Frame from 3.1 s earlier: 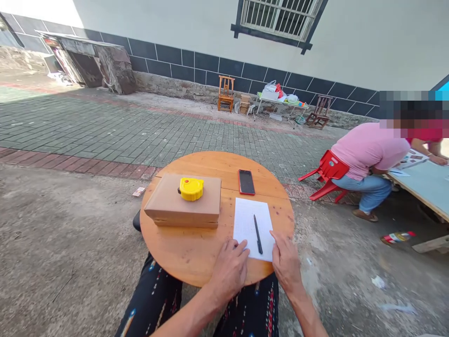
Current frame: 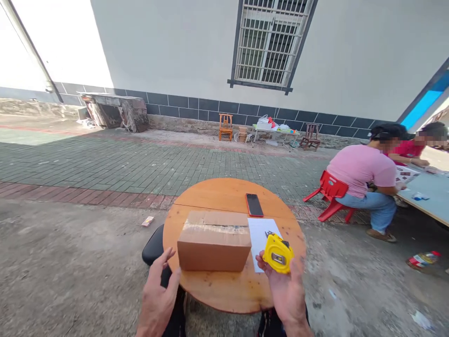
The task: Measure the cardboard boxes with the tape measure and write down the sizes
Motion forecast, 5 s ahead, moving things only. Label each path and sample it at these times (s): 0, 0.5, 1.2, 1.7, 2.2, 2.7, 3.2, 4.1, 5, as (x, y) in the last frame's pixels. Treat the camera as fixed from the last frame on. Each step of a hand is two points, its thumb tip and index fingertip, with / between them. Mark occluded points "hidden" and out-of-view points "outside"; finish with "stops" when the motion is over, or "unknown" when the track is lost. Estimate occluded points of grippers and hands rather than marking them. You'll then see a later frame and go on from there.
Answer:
yellow tape measure: (278, 254) (242, 330) (276, 278) (254, 211) (263, 214) (267, 216) (267, 216) (220, 264) (214, 281)
left hand: (182, 264)/(176, 250) (224, 324)/(216, 333) (183, 256)/(173, 274) (190, 212)/(181, 220) (195, 214)/(185, 221) (196, 214)/(185, 222) (196, 203)/(186, 211) (224, 209)/(220, 210) (224, 214)/(219, 215)
right hand: (290, 255)/(273, 246) outside/(236, 308) (272, 289)/(269, 273) (250, 214)/(253, 212) (261, 216)/(260, 212) (266, 220)/(263, 214) (265, 220)/(266, 217) (212, 262)/(220, 240) (198, 283)/(214, 256)

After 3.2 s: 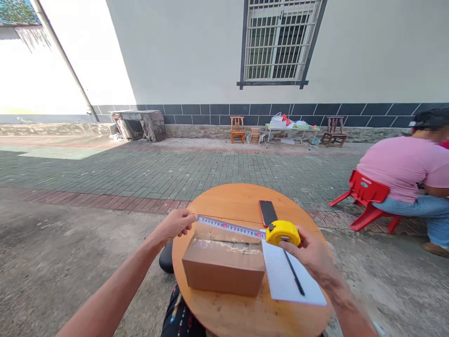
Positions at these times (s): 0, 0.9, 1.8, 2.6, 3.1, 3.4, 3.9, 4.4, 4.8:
yellow tape measure: (283, 233) (225, 290) (218, 312) (207, 311) outside outside (263, 335) (281, 298) outside
left hand: (201, 218)/(190, 226) (233, 223)/(229, 223) (233, 228)/(228, 229) (231, 222)/(227, 226) (205, 303)/(203, 319) outside (196, 279)/(193, 265) (196, 256)/(192, 250) outside
right hand: (279, 240)/(281, 235) (215, 292)/(225, 265) (200, 317)/(218, 284) (194, 323)/(213, 282) unknown

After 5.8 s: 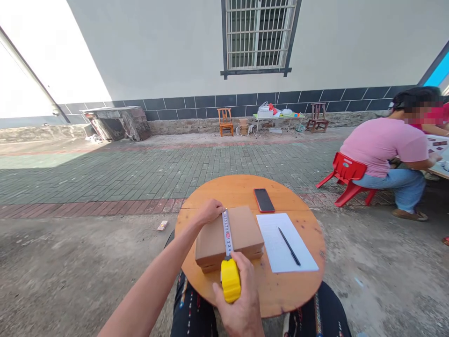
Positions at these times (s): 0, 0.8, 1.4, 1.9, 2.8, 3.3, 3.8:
yellow tape measure: (230, 280) (247, 297) (251, 297) (258, 300) (282, 310) (291, 274) (264, 238)
brown cardboard box: (229, 237) (229, 237) (229, 237) (229, 237) (229, 237) (229, 237) (220, 231)
left hand: (227, 210)/(224, 206) (227, 209)/(223, 209) (228, 207)/(220, 215) (217, 205)/(216, 215) (205, 294)/(202, 278) (197, 251)/(190, 242) (198, 239)/(197, 229)
right hand: (224, 281)/(231, 256) (230, 296)/(236, 268) (230, 302)/(241, 270) (242, 303)/(249, 274) (278, 327)/(277, 295) (287, 277)/(286, 261) (256, 238)/(258, 230)

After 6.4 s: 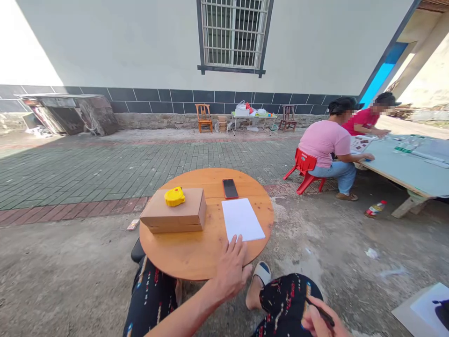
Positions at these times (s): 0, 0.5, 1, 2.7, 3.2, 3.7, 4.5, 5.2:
black pen: hidden hidden (300, 307) (293, 264) (305, 283) (273, 256) (256, 228) (255, 231)
left hand: (249, 266)/(248, 244) (240, 266)/(243, 248) unknown

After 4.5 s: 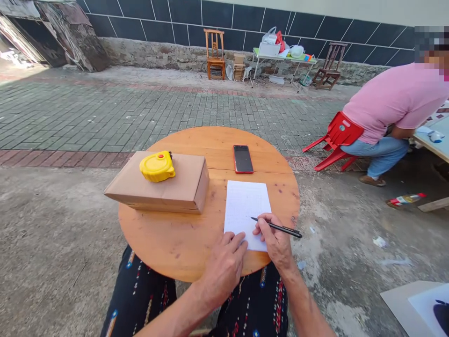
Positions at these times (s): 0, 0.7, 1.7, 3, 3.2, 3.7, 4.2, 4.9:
left hand: (239, 251)/(248, 249) (242, 248)/(251, 240) stops

